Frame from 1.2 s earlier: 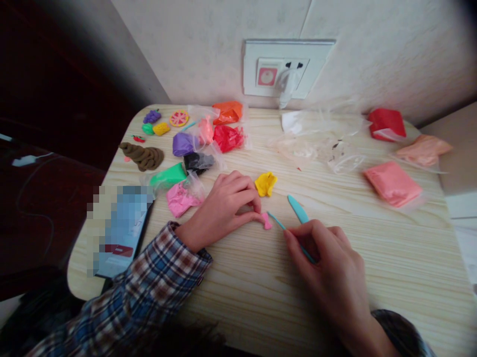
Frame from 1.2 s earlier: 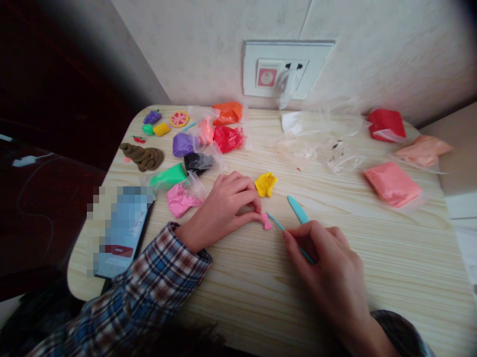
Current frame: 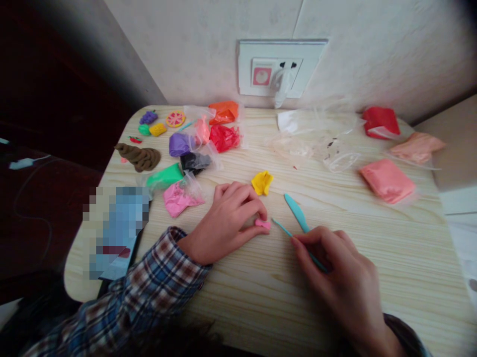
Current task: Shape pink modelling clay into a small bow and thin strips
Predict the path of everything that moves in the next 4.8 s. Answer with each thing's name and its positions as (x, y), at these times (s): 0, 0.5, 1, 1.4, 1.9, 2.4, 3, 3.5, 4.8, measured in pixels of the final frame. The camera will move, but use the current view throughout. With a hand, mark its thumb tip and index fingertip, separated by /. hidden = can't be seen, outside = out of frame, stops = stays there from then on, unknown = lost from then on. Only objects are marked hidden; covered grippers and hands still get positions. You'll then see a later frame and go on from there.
small pink clay bow: (263, 225) (263, 226) (262, 225) (262, 224) (261, 225) (261, 227) (267, 236) (268, 221) (262, 220)
thin teal sculpting tool: (297, 241) (295, 241) (294, 241) (298, 239) (297, 236) (295, 239) (309, 231) (309, 232) (294, 238)
right hand: (294, 244)/(296, 254) (294, 244)/(297, 257) (296, 244)/(298, 255) (297, 243)/(296, 250) (296, 240)/(296, 248) (293, 242)/(294, 253) (309, 233)/(310, 239) (309, 233)/(310, 240) (296, 238)/(297, 248)

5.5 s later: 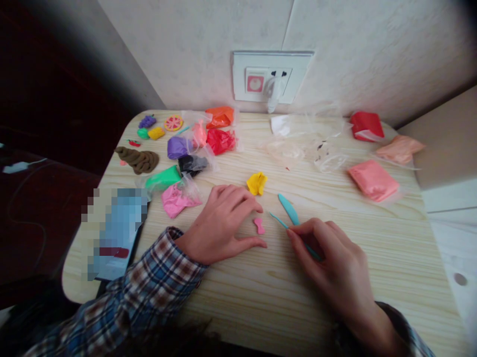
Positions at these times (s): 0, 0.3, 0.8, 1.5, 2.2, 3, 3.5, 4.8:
left hand: (267, 244)/(261, 215) (258, 228)/(256, 218) (258, 224)/(257, 220) (254, 214)/(262, 210) (264, 226)/(259, 222) (263, 222)/(265, 221) stops
right hand: (291, 234)/(294, 243) (288, 236)/(289, 247) (285, 236)/(285, 249) (296, 232)/(297, 239) (291, 235)/(293, 245) (292, 233)/(295, 239) (292, 242)/(292, 247) (290, 238)/(287, 243)

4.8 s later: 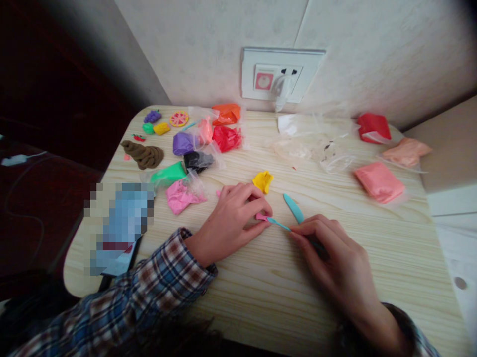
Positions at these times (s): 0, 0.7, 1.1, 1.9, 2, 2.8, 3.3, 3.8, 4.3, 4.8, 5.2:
small pink clay bow: (262, 217) (261, 217) (262, 217) (266, 227) (265, 226) (261, 218) stops
thin teal sculpting tool: (294, 233) (291, 229) (293, 228) (310, 224) (310, 223) (296, 226) (290, 225) (289, 225) (304, 220) stops
left hand: (269, 221)/(269, 219) (270, 222)/(269, 219) (269, 222)/(271, 213) (274, 236)/(275, 214) (274, 239)/(268, 215) (267, 219)/(266, 217) (266, 220)/(267, 219) (267, 221)/(267, 219) (269, 221)/(266, 220) (271, 222)/(270, 206) (269, 222)/(266, 213)
right hand: (295, 237)/(292, 242) (292, 229)/(291, 235) (295, 230)/(292, 237) (310, 227)/(307, 230) (310, 227)/(308, 230) (301, 231)/(296, 233) (295, 226)/(290, 232) (292, 227)/(289, 233) (308, 226)/(304, 225) stops

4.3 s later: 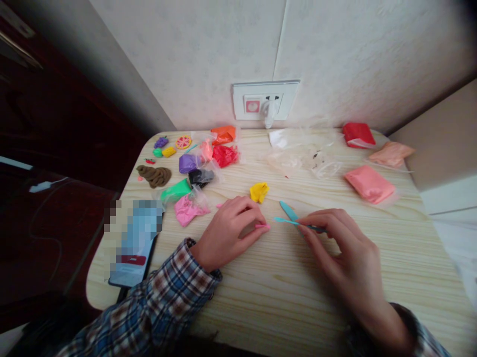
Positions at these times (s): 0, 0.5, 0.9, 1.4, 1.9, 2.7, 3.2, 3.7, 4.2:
small pink clay bow: (262, 227) (261, 226) (260, 227) (261, 219) (256, 213) (263, 227) stops
thin teal sculpting tool: (299, 224) (300, 222) (300, 222) (301, 221) (301, 221) (307, 209) (307, 206) (307, 210) (335, 232)
small pink clay strip: (218, 206) (218, 206) hidden hidden hidden hidden hidden hidden (242, 224)
left hand: (268, 228)/(265, 226) (270, 229)/(268, 214) (268, 229)/(265, 220) (263, 221)/(262, 220) (257, 219)/(263, 211) (260, 239)/(256, 222) (225, 212)/(227, 198) (227, 214)/(226, 216) (246, 219)/(244, 220)
right hand: (303, 230)/(300, 229) (305, 229)/(301, 228) (305, 229)/(300, 227) (306, 229)/(300, 227) (306, 229)/(302, 228) (315, 216)/(311, 215) (317, 217)/(309, 207) (300, 212)/(305, 194) (266, 227)/(263, 216)

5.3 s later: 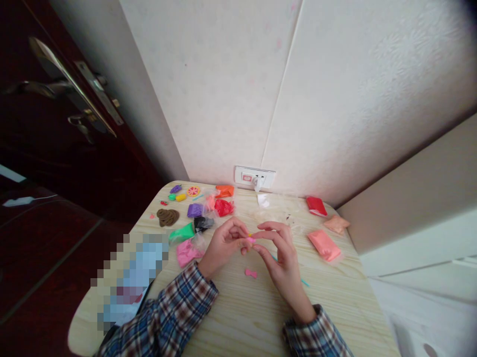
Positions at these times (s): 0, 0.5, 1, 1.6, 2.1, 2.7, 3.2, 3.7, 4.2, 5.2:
small pink clay strip: (250, 241) (255, 243) (255, 244) (244, 239) (248, 246) (247, 248) (246, 250) (245, 250) (246, 250) (245, 244)
left hand: (257, 240)/(245, 236) (259, 243)/(251, 243) (261, 249)/(254, 243) (248, 239)/(246, 236) (255, 253)/(252, 253) (253, 254)/(253, 245) (251, 248)/(246, 247) (252, 249)/(253, 233) (249, 251)/(255, 233) (248, 246)/(243, 245)
right hand: (256, 244)/(252, 239) (258, 245)/(256, 240) (256, 248)/(253, 246) (273, 235)/(268, 232) (253, 248)/(249, 246) (252, 250)/(247, 250) (248, 253)/(240, 243) (248, 253)/(239, 241) (251, 252)/(249, 254) (282, 234)/(273, 228)

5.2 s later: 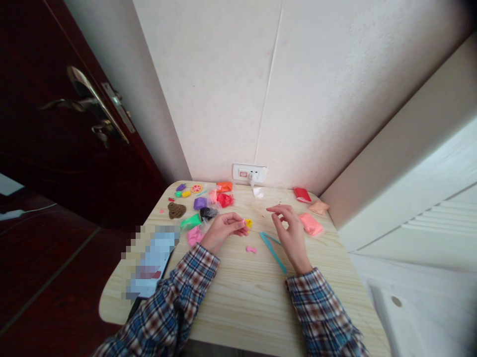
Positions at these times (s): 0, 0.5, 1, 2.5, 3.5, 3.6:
small pink clay strip: (245, 223) (247, 249) (253, 257) (253, 256) (249, 257) (248, 260)
left hand: (248, 222)/(244, 225) (249, 253)/(246, 251) (257, 260)/(258, 258) (253, 258)/(257, 260) (250, 254)/(250, 260) (251, 256)/(247, 261)
right hand: (274, 213)/(267, 210) (276, 252)/(278, 248) (259, 271)/(252, 251) (270, 251)/(261, 241) (273, 248)/(263, 244) (274, 247)/(264, 244)

